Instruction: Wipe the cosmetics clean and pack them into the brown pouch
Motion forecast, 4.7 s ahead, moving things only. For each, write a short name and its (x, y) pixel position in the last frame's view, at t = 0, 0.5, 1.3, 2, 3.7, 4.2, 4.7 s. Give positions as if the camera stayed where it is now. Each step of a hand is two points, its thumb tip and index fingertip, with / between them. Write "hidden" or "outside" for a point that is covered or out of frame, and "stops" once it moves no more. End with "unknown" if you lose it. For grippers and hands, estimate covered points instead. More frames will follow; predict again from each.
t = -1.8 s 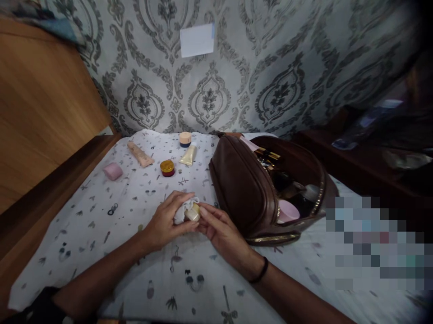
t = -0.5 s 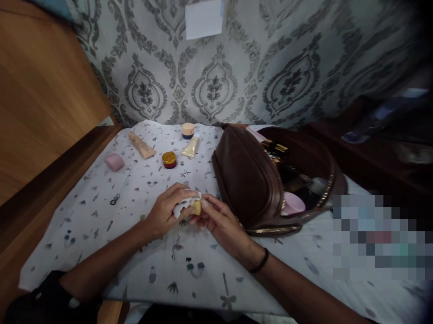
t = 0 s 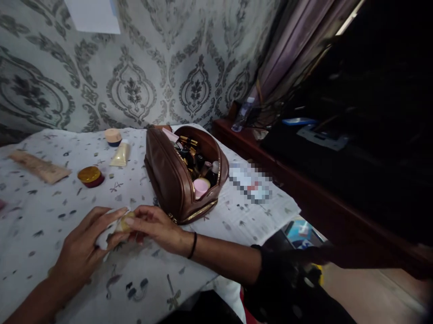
white wipe: (108, 234) (93, 244) hidden hidden (164, 231) (104, 167) hidden
small cream jar with gold lid: (124, 223) (126, 229) (253, 151) (207, 156) hidden hidden hidden
left hand: (121, 227)/(129, 210) (113, 226)/(112, 235) (193, 205)/(216, 188) (187, 210)/(206, 198) (164, 212)/(177, 199) (107, 165)/(116, 157) (119, 141)/(123, 129)
right hand: (122, 221)/(128, 223) (120, 247)/(123, 227) (255, 163)/(256, 130) (208, 158)/(213, 162) (225, 202)/(216, 182) (136, 263)/(127, 266) (126, 262)/(111, 264)

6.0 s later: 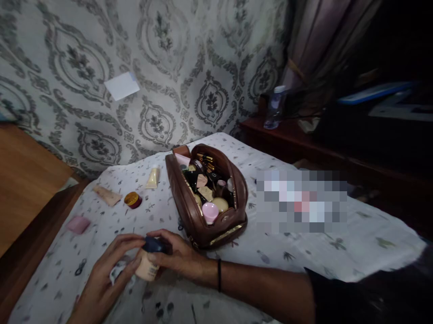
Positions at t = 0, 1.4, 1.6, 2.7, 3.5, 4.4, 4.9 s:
white wipe: (119, 269) (118, 246) (114, 226) hidden hidden (137, 258) (147, 249)
peach jar with blue lid: (152, 257) (140, 233) stops
red jar with gold lid: (133, 200) (133, 200) (133, 200) (133, 200) (134, 198) (154, 246) (152, 273)
left hand: (136, 257)/(146, 242) (134, 228)/(139, 217) (124, 204)/(128, 205) (117, 193)/(103, 189) (141, 199)/(136, 199) (156, 255)/(154, 230) (157, 247)/(165, 232)
right hand: (148, 258)/(145, 240) (155, 256)/(151, 225) (156, 255)/(151, 226) (156, 270)/(146, 255) (154, 270)/(146, 257) (145, 266)/(146, 234) (140, 304)/(138, 257)

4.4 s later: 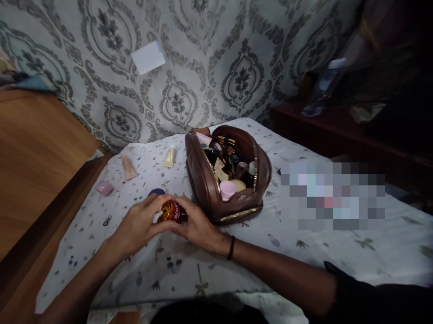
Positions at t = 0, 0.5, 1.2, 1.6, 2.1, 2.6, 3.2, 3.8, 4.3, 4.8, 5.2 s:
white wipe: (158, 217) (166, 212) (164, 215) (154, 213) (164, 215) (162, 217) (166, 219) (157, 222) (151, 228) (145, 234) (148, 235)
red jar with gold lid: (171, 212) (169, 232) (176, 219) (164, 216) (171, 219) (174, 217) (168, 222) (163, 227) (166, 233) (158, 228) (162, 218)
left hand: (174, 217)/(173, 198) (175, 211)/(182, 201) (169, 218)/(169, 199) (167, 219)/(159, 194) (171, 223)/(163, 196) (165, 229)/(160, 208) (165, 231)/(168, 211) (168, 231)/(161, 207) unknown
right hand: (163, 226)/(164, 201) (158, 251)/(157, 218) (163, 237)/(165, 211) (165, 230)/(169, 213) (171, 219)/(172, 209) (172, 220)/(170, 212) (166, 222)/(163, 214) (164, 237)/(165, 217) (164, 239)/(167, 222) (160, 258)/(163, 218) (161, 233)/(166, 208)

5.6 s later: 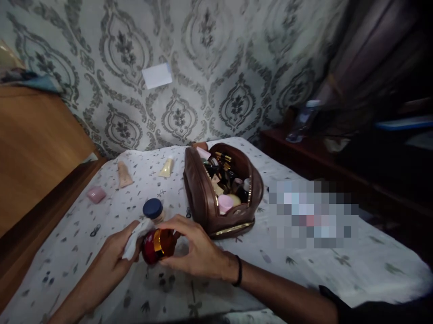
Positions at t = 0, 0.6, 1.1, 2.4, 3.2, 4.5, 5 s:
white wipe: (135, 240) (208, 164) (208, 161) (143, 174) (154, 206) (155, 219) (133, 203)
peach jar with blue lid: (154, 212) (154, 212) (154, 212) (154, 212) (163, 211) (158, 205) (147, 220)
red jar with gold lid: (158, 245) (242, 143) (214, 146) (207, 152) stops
left hand: (138, 243)/(150, 237) (213, 161)/(219, 156) (212, 162)/(216, 156) (151, 172)/(148, 173) (152, 215)/(158, 196) (161, 219)/(150, 228) (138, 199)/(135, 202)
right hand: (157, 265)/(155, 229) (238, 156)/(241, 128) (215, 154)/(211, 148) (242, 146)/(231, 148) (155, 218)/(158, 210) (159, 215)/(160, 204) (148, 230)/(148, 213)

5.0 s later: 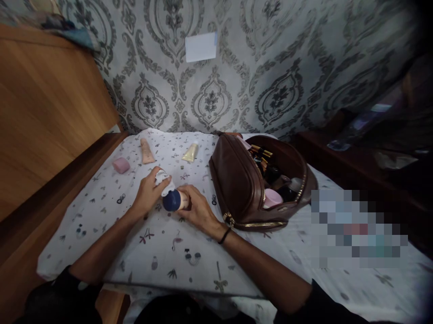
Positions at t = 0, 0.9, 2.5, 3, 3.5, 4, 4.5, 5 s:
white wipe: (164, 181) (173, 184) hidden (173, 201) (176, 198) (179, 201) (177, 198) (185, 163)
peach jar with blue lid: (175, 200) (179, 193) (284, 137) (254, 150) (260, 155) (257, 159) stops
left hand: (170, 177)/(165, 180) (184, 202)/(178, 174) unknown
right hand: (175, 209)/(176, 193) (184, 192)/(179, 187) (278, 144)/(287, 125) (262, 158)/(253, 144) (269, 146)/(259, 145) (265, 155)/(242, 135) (276, 135)/(263, 126) (191, 210)/(184, 207)

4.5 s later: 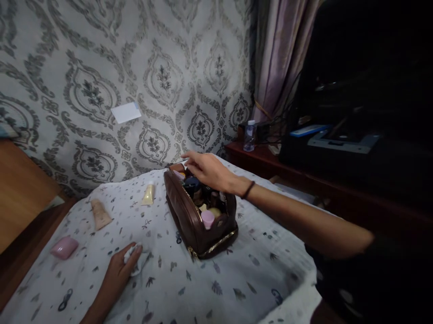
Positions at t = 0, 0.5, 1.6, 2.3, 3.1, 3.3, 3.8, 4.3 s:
white wipe: (134, 259) (139, 212) (146, 242) (117, 265) (131, 250) (123, 256) (122, 291) (126, 262)
pale yellow tube with white cap: (148, 193) (148, 193) (154, 241) (139, 272) (148, 234) (146, 236) (145, 266) (143, 266)
left hand: (142, 245)/(137, 260) (146, 208)/(145, 209) (154, 241)/(149, 232) (132, 235)/(130, 250) (136, 223)/(138, 227) (127, 231)/(128, 235) (138, 278)/(138, 283) (129, 260)/(128, 253)
right hand: (187, 170)/(179, 165) (152, 265)/(145, 265) (156, 234)/(148, 235) (156, 263)/(145, 273) (156, 238)/(146, 237) (155, 237)/(147, 239) (148, 259)/(144, 237) (153, 286)/(149, 267)

